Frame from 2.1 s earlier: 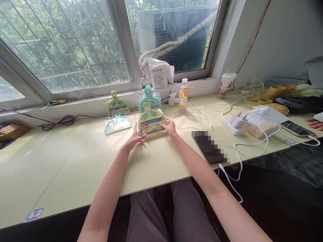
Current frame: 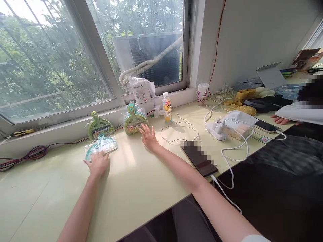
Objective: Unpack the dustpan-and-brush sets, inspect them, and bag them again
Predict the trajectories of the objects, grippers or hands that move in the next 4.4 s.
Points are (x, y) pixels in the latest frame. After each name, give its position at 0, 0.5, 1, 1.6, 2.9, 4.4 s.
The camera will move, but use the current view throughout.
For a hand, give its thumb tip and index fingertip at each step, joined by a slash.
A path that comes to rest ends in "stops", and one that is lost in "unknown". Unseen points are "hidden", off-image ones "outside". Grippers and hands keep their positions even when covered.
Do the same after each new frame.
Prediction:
teal dustpan: (101, 147) (119, 159) (132, 147) (121, 147) (138, 140) (132, 155)
teal brush with blue bristles: (102, 147) (120, 160) (133, 147) (123, 147) (140, 141) (150, 146)
clear plastic bag: (102, 146) (120, 160) (134, 146) (123, 146) hidden (91, 162)
colorful paper label: (105, 150) (125, 166) (137, 154) (131, 149) (145, 144) (183, 135)
left hand: (107, 153)/(104, 149) (122, 180)/(129, 174) (125, 148)/(113, 144) (117, 150)/(117, 147) unknown
right hand: (142, 138)/(138, 129) (133, 155)/(133, 150) (145, 143)/(146, 137) (138, 151)/(136, 152) (148, 140)/(151, 136) (148, 136)/(145, 142)

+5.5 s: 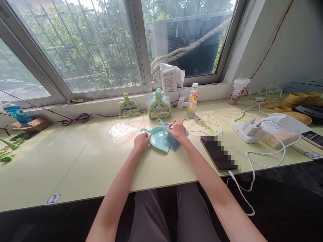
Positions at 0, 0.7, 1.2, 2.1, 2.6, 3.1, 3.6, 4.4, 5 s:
teal dustpan: (159, 138) (167, 139) (165, 134) (155, 130) (155, 131) (152, 126) (151, 125) (158, 127) (156, 131)
teal brush with blue bristles: (170, 136) (167, 139) (162, 136) (156, 131) (156, 131) (153, 127) (153, 125) (158, 126) (157, 131)
clear plastic bag: (121, 131) (121, 131) (121, 131) (121, 131) (121, 131) (121, 131) (121, 131) (130, 131) (126, 131)
colorful paper label: (206, 126) (206, 126) (206, 126) (200, 125) (195, 123) (162, 126) (157, 128) (162, 128) (161, 131)
left hand: (149, 136)/(148, 141) (152, 138)/(155, 140) (156, 129)/(155, 124) (151, 132)/(149, 130) (151, 132)/(149, 129) (153, 130)/(148, 126) (152, 132)/(147, 125) (140, 134)/(141, 137) (131, 135)/(135, 131)
right hand: (167, 130)/(169, 129) (159, 137)/(160, 136) (160, 126)/(162, 126) (192, 125)/(188, 125) (189, 120)/(189, 122) (153, 131)/(153, 125) (162, 126)/(168, 121) (164, 129)/(164, 126) (162, 131)/(162, 129)

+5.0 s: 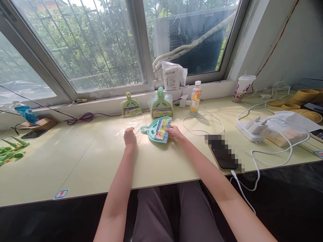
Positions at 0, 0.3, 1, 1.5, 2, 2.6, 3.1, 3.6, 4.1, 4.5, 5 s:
teal dustpan: (158, 130) (159, 128) (155, 123) (157, 120) (154, 122) (156, 120) (160, 123) (157, 122) (159, 119) (159, 120) (151, 121)
teal brush with blue bristles: (159, 129) (159, 127) (157, 121) (158, 120) (155, 121) (157, 120) (161, 122) (158, 122) (160, 119) (160, 120) (152, 121)
clear plastic bag: (128, 129) (135, 126) (141, 110) (151, 112) (150, 113) (156, 114) (160, 117) (157, 118) (159, 118) (159, 120) (152, 122)
colorful paper label: (163, 130) (163, 128) (161, 125) (163, 124) (159, 124) (163, 124) (165, 128) (162, 125) (164, 123) (163, 124) (154, 123)
left hand: (134, 134)/(138, 130) (142, 131)/(145, 128) (143, 123)/(143, 118) (153, 126)/(156, 123) (148, 123)/(148, 118) (156, 127)/(155, 123) (161, 131)/(160, 124) (157, 129)/(157, 123) (155, 126)/(158, 121) (157, 128)/(156, 123) (150, 129)/(149, 124)
right hand: (165, 130)/(164, 127) (164, 129)/(164, 127) (162, 125)/(163, 123) (163, 123)/(165, 123) (161, 124)/(162, 122) (162, 124)/(164, 122) (169, 119)/(172, 120) (163, 125)/(167, 121) (164, 124)/(168, 120) (165, 125)/(167, 121) (170, 121)/(168, 123)

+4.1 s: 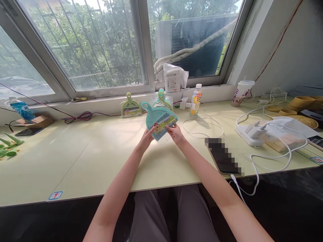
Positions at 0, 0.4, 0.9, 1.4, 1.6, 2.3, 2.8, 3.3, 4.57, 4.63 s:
teal dustpan: (159, 120) (159, 121) (151, 123) (154, 125) (156, 126) (159, 120) (160, 111) (160, 108) stops
teal brush with blue bristles: (160, 120) (160, 121) (152, 123) (154, 125) (157, 126) (160, 121) (161, 112) (160, 109) stops
clear plastic bag: (160, 120) (160, 121) (153, 123) (155, 125) (158, 127) (160, 121) (161, 111) (160, 108) (161, 105) (161, 105)
colorful paper label: (164, 125) (163, 125) (154, 125) (155, 128) (159, 130) (160, 126) (161, 118) stops
green dustpan: (131, 107) (131, 107) (131, 107) (131, 107) (131, 107) (131, 107) (131, 107) (131, 107) (128, 121) (128, 121)
green brush with gray bristles: (131, 108) (131, 108) (131, 108) (131, 108) (131, 108) (131, 108) (131, 108) (131, 108) (129, 121) (129, 121)
clear plastic bag: (131, 108) (131, 108) (131, 108) (131, 108) (131, 108) (131, 108) (131, 108) (131, 108) (127, 120) (128, 120)
left hand: (156, 127)/(158, 122) (157, 130)/(157, 124) (150, 130)/(149, 125) (148, 133)/(150, 130) (153, 135)/(155, 132) (151, 129)/(150, 127) (153, 121)/(152, 120) (152, 117)/(150, 113) (128, 134)/(132, 128) (128, 132)/(130, 124)
right hand: (165, 125)/(169, 122) (165, 127)/(168, 123) (170, 123)/(168, 125) (168, 124)/(167, 125) (169, 126)/(168, 125) (171, 125)/(172, 122) (172, 117)/(172, 114) (169, 115)/(172, 109) (170, 114)/(177, 106) (172, 114)/(179, 107)

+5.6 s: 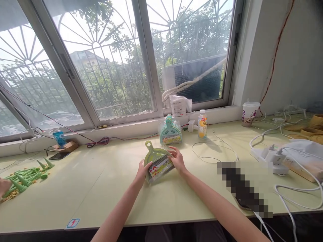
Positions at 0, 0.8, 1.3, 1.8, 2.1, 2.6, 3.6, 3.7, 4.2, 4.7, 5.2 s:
green dustpan: (157, 163) (160, 149) (166, 152) (176, 145) (172, 147) (163, 155) (172, 163) (168, 164) (159, 163) (161, 164) (181, 165)
green brush with gray bristles: (158, 164) (161, 150) (167, 152) (178, 145) (173, 147) (163, 155) (170, 164) (175, 162) (187, 162) (189, 159) (182, 166)
clear plastic bag: (158, 164) (161, 150) (162, 153) (143, 163) (132, 157) stops
colorful paper label: (160, 168) (167, 155) (172, 155) (183, 148) (177, 150) (199, 143) (210, 152) stops
right hand: (168, 156)/(169, 148) (170, 154)/(172, 153) (172, 153)/(174, 148) (182, 146)/(185, 144) (178, 147)/(181, 146) (200, 142)/(191, 147) (169, 152)/(171, 155) (172, 149)/(173, 154) (182, 155)/(185, 154) (183, 154)/(185, 154) (173, 161)/(175, 160)

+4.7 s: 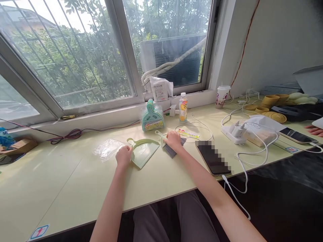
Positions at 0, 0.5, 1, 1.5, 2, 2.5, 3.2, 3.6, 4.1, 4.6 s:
green dustpan: (143, 151) (162, 149) (160, 149) (161, 149) (159, 147) (151, 143) (151, 144) (151, 148) (150, 144) (145, 140)
green brush with gray bristles: (170, 143) (163, 150) (161, 150) (161, 151) (158, 149) (151, 144) (151, 146) (150, 150) (149, 146) (146, 142)
colorful paper label: (189, 134) (189, 134) (189, 134) (189, 134) (189, 134) (192, 136) (169, 144) (151, 151) (150, 149) (150, 144)
left hand: (132, 148)/(131, 152) (149, 151)/(150, 150) (144, 150)/(149, 145) (144, 152)/(151, 149) (145, 142)/(141, 134) (144, 144)/(143, 141) (143, 146)/(143, 144) (148, 144)/(149, 141) (149, 148)/(147, 138) (144, 144)/(142, 137)
right hand: (165, 139)/(166, 139) (155, 147)/(156, 146) (153, 147)/(155, 146) (152, 150)/(154, 149) (154, 139)/(155, 139) (180, 132)/(182, 130) unknown

